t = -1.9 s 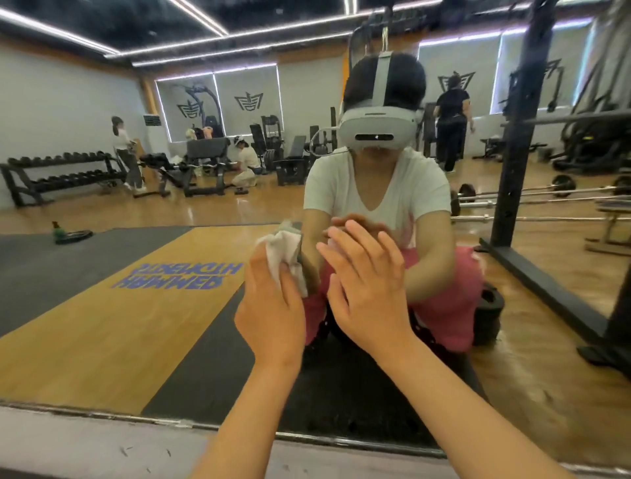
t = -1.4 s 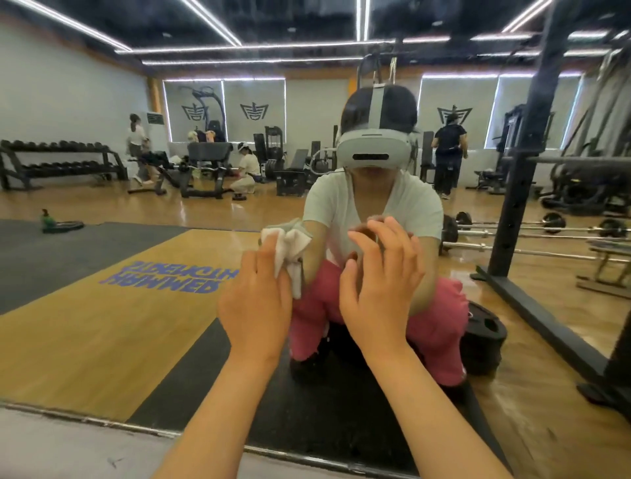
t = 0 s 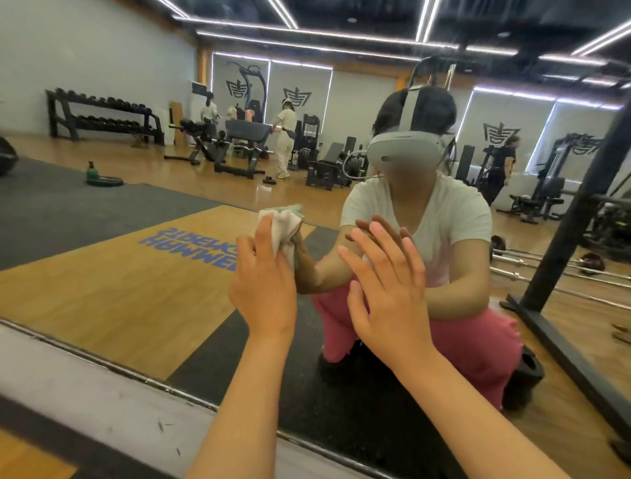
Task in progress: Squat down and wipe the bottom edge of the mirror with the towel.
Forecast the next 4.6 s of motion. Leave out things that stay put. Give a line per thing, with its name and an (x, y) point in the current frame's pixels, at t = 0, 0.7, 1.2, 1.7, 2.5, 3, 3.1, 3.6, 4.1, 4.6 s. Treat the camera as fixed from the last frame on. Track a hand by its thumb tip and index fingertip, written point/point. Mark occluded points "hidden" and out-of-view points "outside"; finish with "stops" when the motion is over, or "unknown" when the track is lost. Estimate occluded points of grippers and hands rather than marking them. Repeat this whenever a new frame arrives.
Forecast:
white towel: (280, 229) (242, 217) (281, 222) (243, 210) (208, 217) (211, 219) (210, 217) (229, 205) (195, 189) (202, 181)
left hand: (281, 245)/(267, 215) (250, 233)/(232, 209) (285, 240)/(265, 211) (244, 221)/(233, 200) (208, 227)/(195, 214) (209, 227)/(197, 211) (207, 225)/(199, 208) (226, 209)/(219, 197) (195, 194)/(189, 179) (194, 187)/(186, 170)
right hand: (360, 275)/(346, 238) (350, 264)/(342, 223) (352, 265)/(344, 226) (328, 266)/(315, 240) (286, 248)/(268, 215) (266, 245)/(259, 206) (267, 246)/(259, 204) (266, 250)/(259, 213) (272, 252)/(261, 214) (257, 249)/(248, 219)

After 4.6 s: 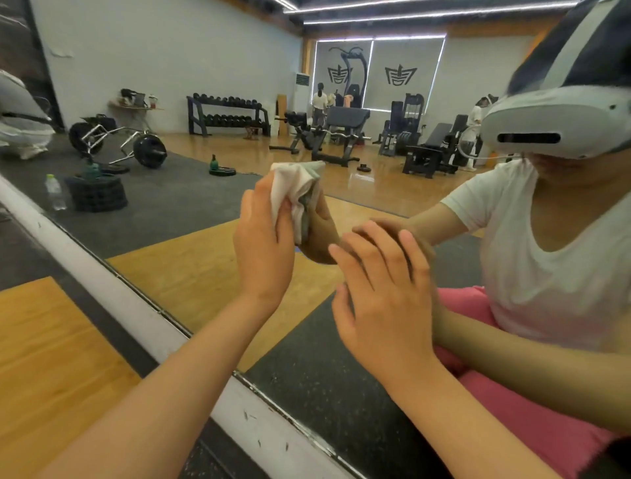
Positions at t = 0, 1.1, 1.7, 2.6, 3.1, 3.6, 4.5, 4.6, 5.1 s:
white towel: (292, 191) (238, 171) (228, 157) (229, 175) (228, 184) (187, 187) (175, 141) (179, 138) (160, 128)
left hand: (283, 199)/(277, 178) (237, 178)/(235, 161) (229, 170)/(226, 147) (216, 190)/(223, 161) (215, 198)/(227, 169) (183, 193)/(182, 175) (168, 148)/(165, 126) (174, 149)/(171, 125) (154, 138)/(150, 112)
right hand: (348, 276)/(339, 238) (293, 196)/(285, 154) (291, 198)/(283, 156) (292, 197)/(284, 156) (255, 205)/(239, 176) (240, 200)/(231, 170) (227, 201)/(215, 178) (212, 205)/(197, 183) (179, 169)/(168, 147)

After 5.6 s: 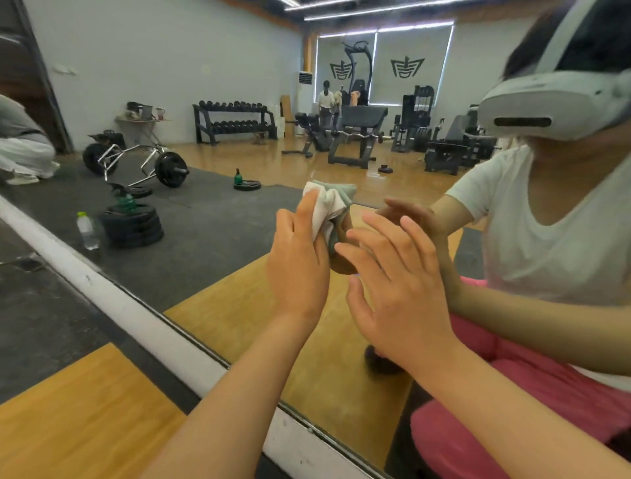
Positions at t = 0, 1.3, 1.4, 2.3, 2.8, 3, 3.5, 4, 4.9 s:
white towel: (325, 207) (294, 181) (269, 167) (202, 140) (186, 142) (208, 143) (187, 139) (159, 130) (149, 130)
left hand: (321, 223)/(313, 187) (284, 190)/(285, 154) (261, 174)/(258, 143) (198, 151)/(197, 126) (183, 151)/(177, 136) (206, 154)/(204, 124) (186, 153)/(184, 129) (157, 138)/(160, 120) (147, 141)/(141, 119)
right hand: (362, 266)/(347, 240) (346, 210)/(329, 171) (345, 209)/(329, 169) (253, 153)/(246, 122) (250, 151)/(244, 122) (253, 152)/(243, 121) (234, 155)/(216, 127) (195, 152)/(181, 116) (174, 134)/(169, 114)

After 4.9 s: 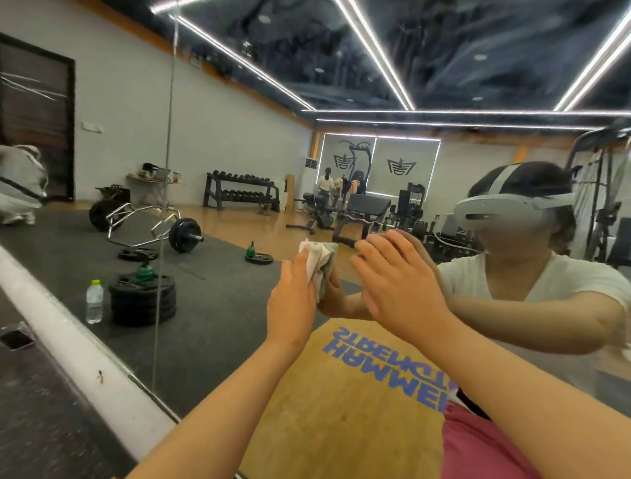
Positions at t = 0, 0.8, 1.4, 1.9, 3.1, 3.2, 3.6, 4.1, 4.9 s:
white towel: (315, 261) (296, 266) (305, 278) (316, 285) (171, 218) (176, 216) (170, 243) (168, 264) (171, 301)
left hand: (312, 273)/(307, 247) (296, 272)/(290, 255) (319, 289)/(304, 280) (324, 284)/(306, 275) (168, 216)/(161, 213) (174, 215)/(168, 207) (165, 242)/(161, 238) (163, 269)/(160, 268) (167, 306)/(165, 299)
right hand: (370, 281)/(361, 256) (344, 289)/(339, 249) (333, 288)/(335, 245) (342, 286)/(342, 253) (294, 242)/(295, 219) stops

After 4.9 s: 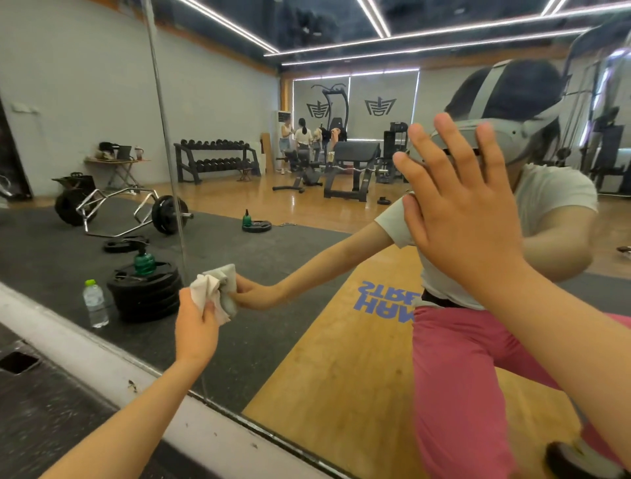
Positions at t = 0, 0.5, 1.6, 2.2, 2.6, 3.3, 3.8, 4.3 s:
white towel: (209, 295) (241, 325) (348, 349) (414, 363) (523, 397) (543, 404) (579, 440) outside
left hand: (207, 302)/(201, 294) (242, 326)/(236, 321) (347, 353)/(347, 357) (413, 369)/(406, 361) (530, 414)/(516, 382) (474, 382)/(484, 342) (478, 386)/(496, 347) (480, 387)/(500, 349)
right hand: (413, 184)/(409, 146) (415, 186)/(410, 146) (525, 383)/(498, 329) (613, 448)/(594, 377) (582, 464)/(580, 436) (529, 408)/(568, 413) (564, 460)/(592, 453) outside

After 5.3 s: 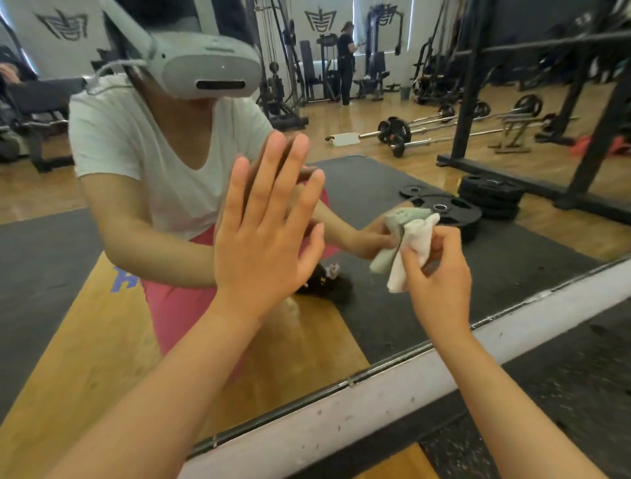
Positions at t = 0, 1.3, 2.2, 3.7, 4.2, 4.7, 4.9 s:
white towel: (414, 246) (465, 213) (529, 220) (565, 186) (581, 192) (561, 180) (569, 181)
left hand: (311, 211)/(310, 161) (469, 194)/(468, 148) (453, 205)/(463, 150) (538, 170)/(565, 113) (535, 172)/(563, 116) stops
right hand: (403, 245)/(420, 237) (459, 225)/(468, 211) (524, 216)/(533, 218) (561, 200)/(569, 187) (576, 203)/(582, 192) (558, 191)/(566, 179) (565, 188)/(577, 172)

